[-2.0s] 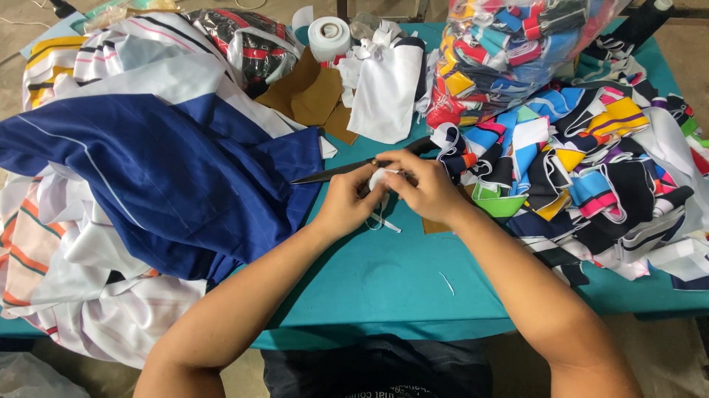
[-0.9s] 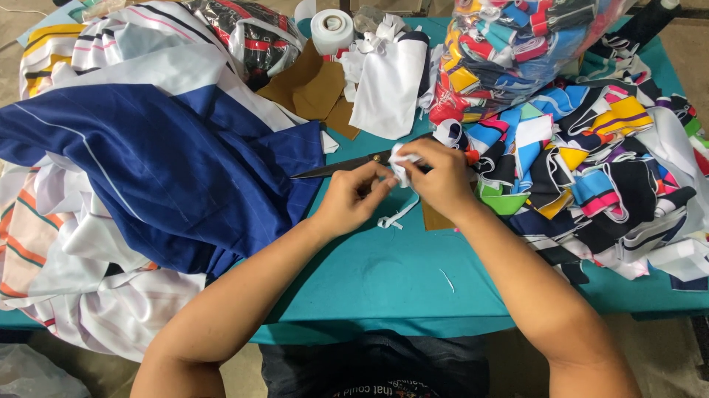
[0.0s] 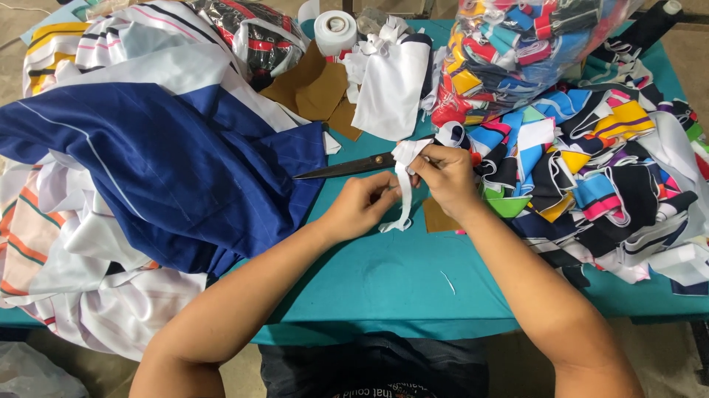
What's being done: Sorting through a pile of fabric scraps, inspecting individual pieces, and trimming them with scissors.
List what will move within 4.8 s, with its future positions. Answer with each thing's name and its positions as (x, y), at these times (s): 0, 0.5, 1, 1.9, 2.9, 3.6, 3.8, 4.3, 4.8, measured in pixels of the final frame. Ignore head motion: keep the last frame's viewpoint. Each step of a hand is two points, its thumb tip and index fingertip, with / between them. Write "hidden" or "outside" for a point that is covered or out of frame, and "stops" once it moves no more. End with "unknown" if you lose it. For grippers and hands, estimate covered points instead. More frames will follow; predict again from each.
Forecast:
white fabric strip: (405, 166) (393, 175) (391, 178) (410, 158) (401, 171) (391, 172) (384, 193) (385, 177) (392, 173)
left hand: (398, 190)/(399, 198) (391, 182)/(393, 161) (389, 177)/(388, 169) (391, 176)/(401, 183) (386, 172)/(384, 193) (394, 175)/(391, 196) (386, 162)/(389, 186) (391, 174)/(393, 191) (389, 172)/(391, 186)
right hand: (407, 154)/(404, 163) (399, 171)/(403, 166) (383, 177)/(391, 146) (416, 144)/(419, 131) (403, 171)/(400, 173) (397, 179)/(391, 188) (395, 194)/(387, 201) (403, 178)/(385, 174) (397, 164)/(396, 156)

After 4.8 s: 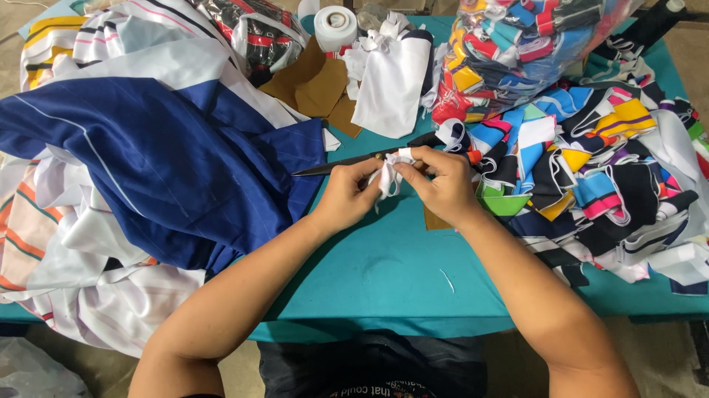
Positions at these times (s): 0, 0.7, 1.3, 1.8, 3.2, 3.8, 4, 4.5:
white fabric strip: (392, 170) (398, 177) (414, 172) (400, 174) (409, 170) (387, 180) (393, 187) (403, 165)
left hand: (389, 169)/(391, 183) (358, 148)/(361, 165) (344, 140)/(349, 147) (346, 146)/(312, 114) (377, 169)/(387, 167) (385, 180)/(390, 189) (360, 156)/(373, 164) (367, 162)/(376, 167)
right hand: (397, 161)/(396, 153) (405, 173)/(394, 181) (417, 167)/(413, 177) (396, 176)/(396, 176) (408, 174)/(399, 178) (398, 169)/(388, 184) (392, 174)/(392, 198) (417, 172)/(400, 167)

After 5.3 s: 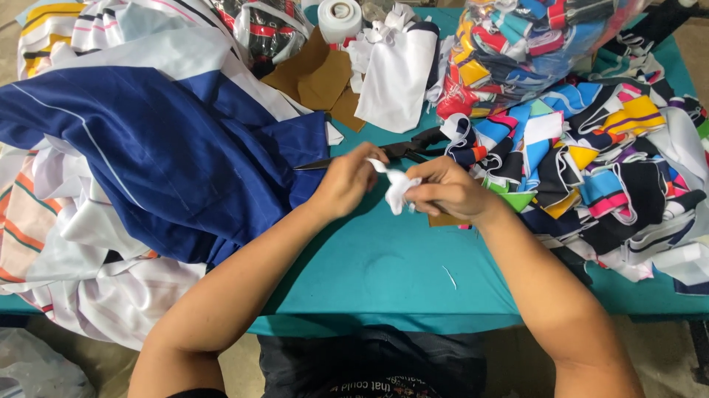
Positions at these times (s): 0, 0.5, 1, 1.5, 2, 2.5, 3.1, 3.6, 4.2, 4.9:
white fabric strip: (398, 188) (393, 167) (402, 153) (393, 181) (413, 167) (421, 146) (404, 168) (396, 178) (400, 172) (409, 152)
left hand: (366, 168)/(382, 165) (385, 162)/(380, 177) (388, 163)/(387, 184) (376, 146)/(383, 173) (375, 149)/(378, 175) (418, 198)/(427, 176) (380, 152)/(387, 160) (387, 161)/(384, 176) (388, 156)/(386, 179) (380, 159)/(383, 126)
right hand: (409, 194)/(396, 189) (400, 180)/(387, 166) (417, 171)/(401, 152) (393, 186)/(391, 192) (419, 166)/(411, 167) (424, 144)/(421, 140) (407, 168)/(404, 171) (400, 171)/(392, 173) (400, 167)/(402, 148) (410, 151)/(412, 139)

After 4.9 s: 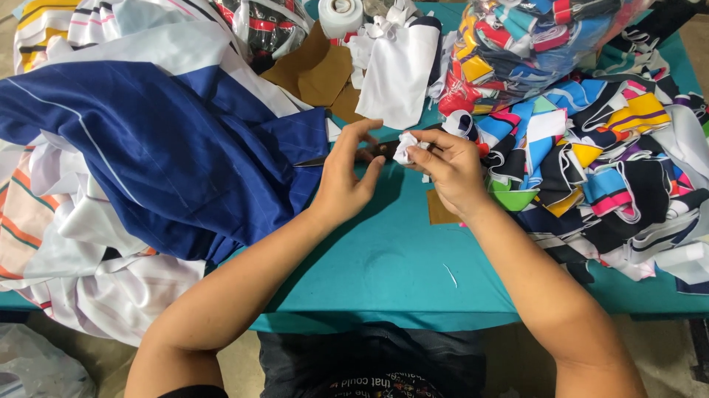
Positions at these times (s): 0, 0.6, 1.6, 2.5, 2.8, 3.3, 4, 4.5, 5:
white fabric strip: (408, 148) (411, 144) (406, 152) (395, 169) (395, 166) (398, 164) (385, 153) (381, 156) (368, 147)
left hand: (378, 155)/(381, 122) (392, 167)/(398, 167) (397, 181)/(406, 181) (386, 154)/(383, 169) (386, 158)/(391, 157) (395, 166)/(402, 144) (382, 155)/(387, 138) (383, 159)/(387, 143) (374, 146)/(366, 138)
right hand: (409, 148)/(410, 135) (418, 137)/(422, 133) (406, 147)/(417, 144) (394, 169)/(395, 161) (397, 165)/(392, 151) (399, 158)/(399, 152) (399, 164)/(394, 155) (401, 161)/(396, 161) (401, 169)/(396, 176)

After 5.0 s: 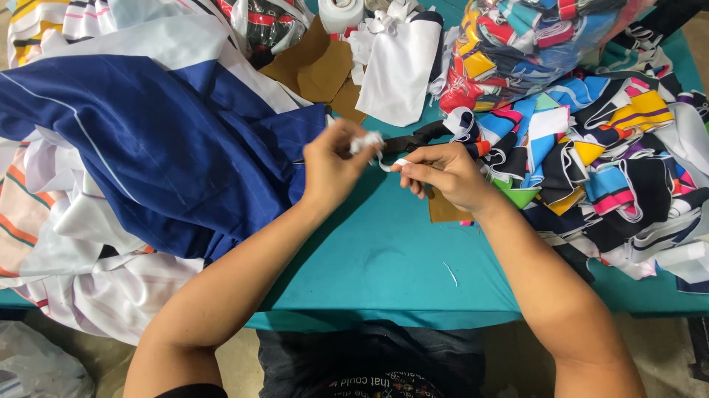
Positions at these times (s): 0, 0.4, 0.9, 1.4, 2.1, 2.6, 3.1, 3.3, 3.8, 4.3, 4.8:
white fabric strip: (369, 145) (402, 182) (387, 160) (393, 162) (401, 154) (398, 152) (370, 164) (372, 161) (385, 102) (378, 18) hidden
left hand: (376, 144)/(367, 136) (414, 192)/(414, 175) (391, 167)/(390, 150) (400, 174)/(403, 151) (397, 167)/(402, 138) (387, 164)/(404, 155) (372, 161)/(367, 153) (366, 158)/(366, 150) (371, 150)/(361, 124) (370, 158)/(368, 150) (370, 162)/(369, 148)
right hand: (403, 168)/(397, 175) (409, 151)/(406, 151) (405, 151)/(388, 167) (395, 156)/(389, 170) (403, 149)/(407, 142) (404, 165)/(398, 150) (381, 167)/(368, 155) (377, 158)/(367, 147) (378, 108)/(379, 87) (383, 41)/(373, 22) (384, 112)/(380, 85)

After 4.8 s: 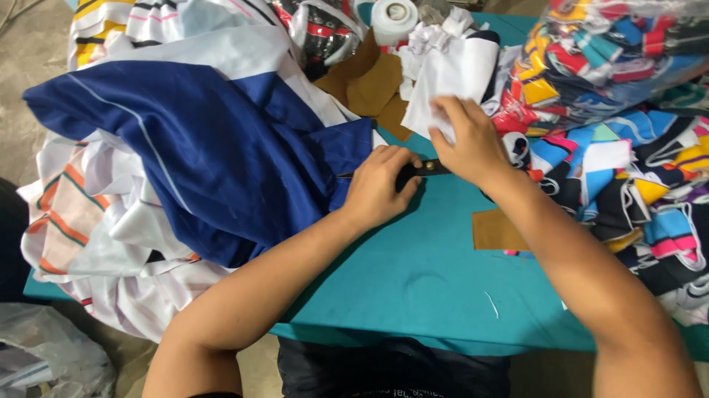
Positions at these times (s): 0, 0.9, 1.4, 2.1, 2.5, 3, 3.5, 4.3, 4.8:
black tailor scissors: (430, 167) (430, 167) (430, 167) (451, 155) (482, 126) (470, 134) (457, 137) (440, 158) (440, 158)
blue and white fabric piece: (218, 149) (218, 149) (218, 149) (218, 149) (218, 149) (225, 150) (245, 167) (248, 160) (311, 163)
left hand: (416, 181)/(416, 167) (416, 183)/(412, 166) (429, 178)/(424, 157) (425, 149)/(433, 130) (447, 187)/(448, 179) (342, 232)/(325, 212) (332, 234)/(332, 233) (268, 258)/(251, 243) (226, 266)/(237, 222)
right hand: (432, 130)/(433, 104) (519, 168)/(503, 153) (593, 127)/(591, 115) (478, 220)/(495, 186) (457, 175)/(468, 177) (459, 185)/(475, 179) (458, 186)/(477, 180) (385, 226)/(385, 185) (546, 117)/(546, 109)

